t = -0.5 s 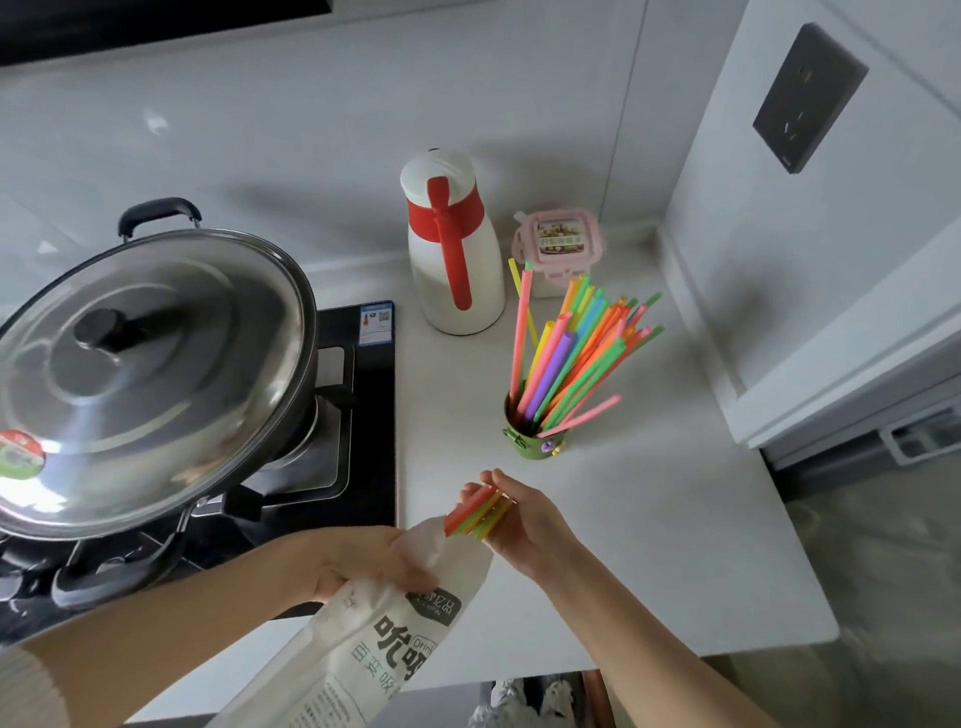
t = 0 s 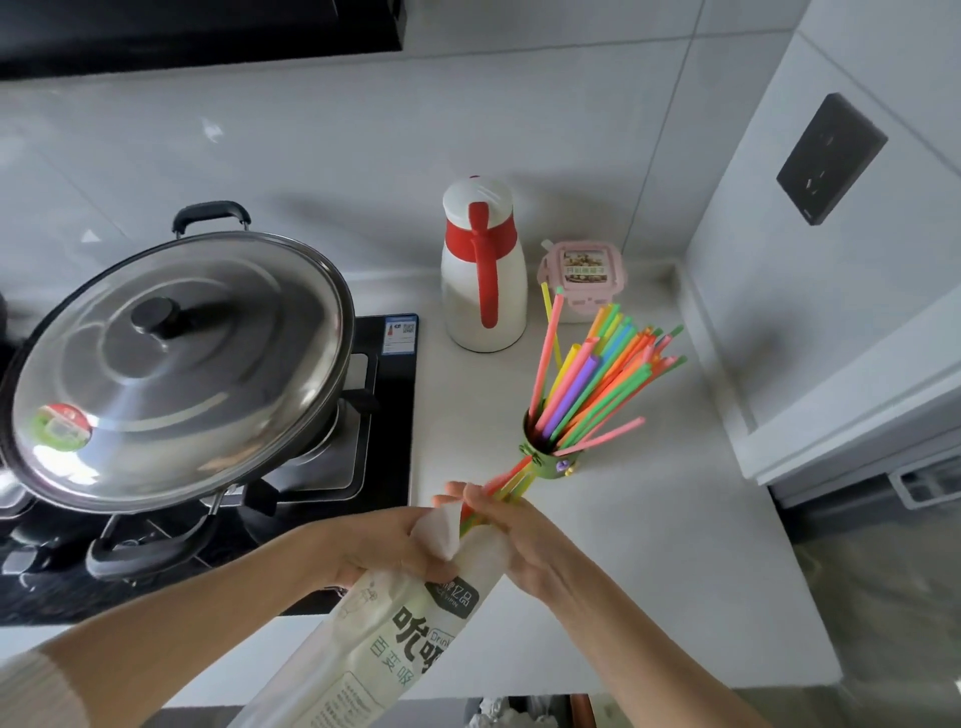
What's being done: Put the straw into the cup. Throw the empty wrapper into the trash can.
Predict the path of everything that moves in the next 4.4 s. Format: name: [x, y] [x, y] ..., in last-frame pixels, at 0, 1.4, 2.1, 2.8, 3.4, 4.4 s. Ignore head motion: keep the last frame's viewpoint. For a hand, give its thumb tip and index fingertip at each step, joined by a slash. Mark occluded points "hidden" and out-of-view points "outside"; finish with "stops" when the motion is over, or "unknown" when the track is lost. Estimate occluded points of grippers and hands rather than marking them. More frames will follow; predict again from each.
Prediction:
small bunch of colorful straws: [493, 498] [568, 376] hidden hidden hidden hidden
white plastic straw wrapper: [378, 638] [364, 584] [374, 581] outside outside [645, 707]
left hand: [452, 580]/[464, 558] [428, 546]/[439, 480] [433, 529]/[459, 449] [473, 672]/[478, 674] outside outside/[591, 705]
right hand: [469, 474]/[443, 488] [542, 305]/[551, 315] [469, 472]/[472, 418] [538, 662]/[555, 534] outside [687, 707]/[674, 703]

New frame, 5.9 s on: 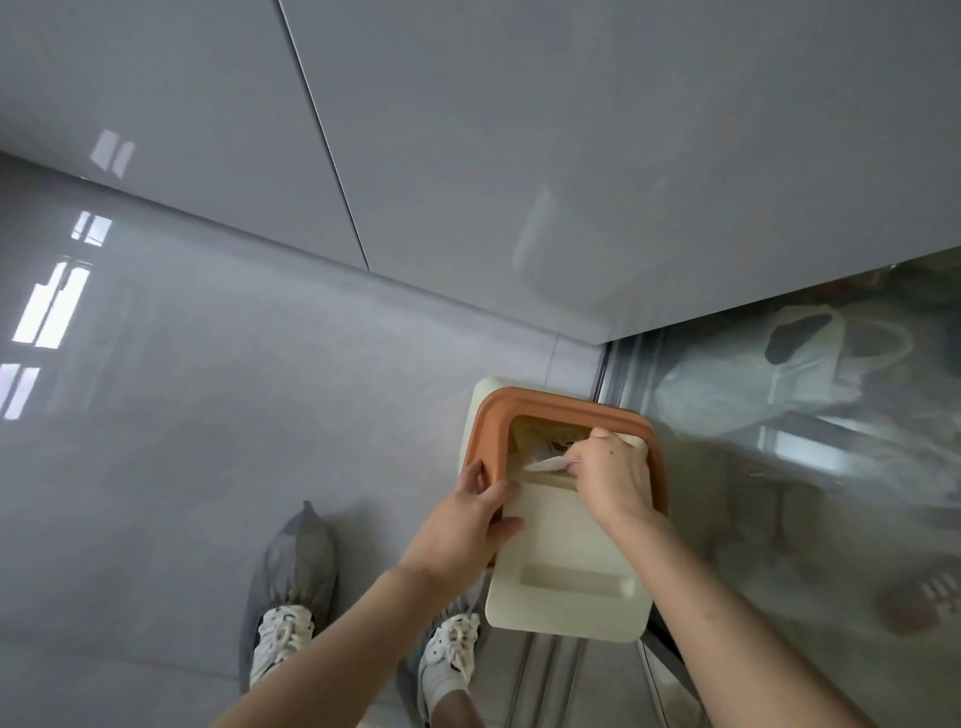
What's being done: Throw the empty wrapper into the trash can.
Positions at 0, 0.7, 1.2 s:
cream trash can swing lid: [568, 558] [559, 580] [580, 479]
left hand: [517, 513]/[514, 479] [513, 532]/[514, 496] [504, 488]/[532, 426]
right hand: [575, 464]/[564, 466] [569, 464]/[584, 482] [623, 512]/[630, 533]

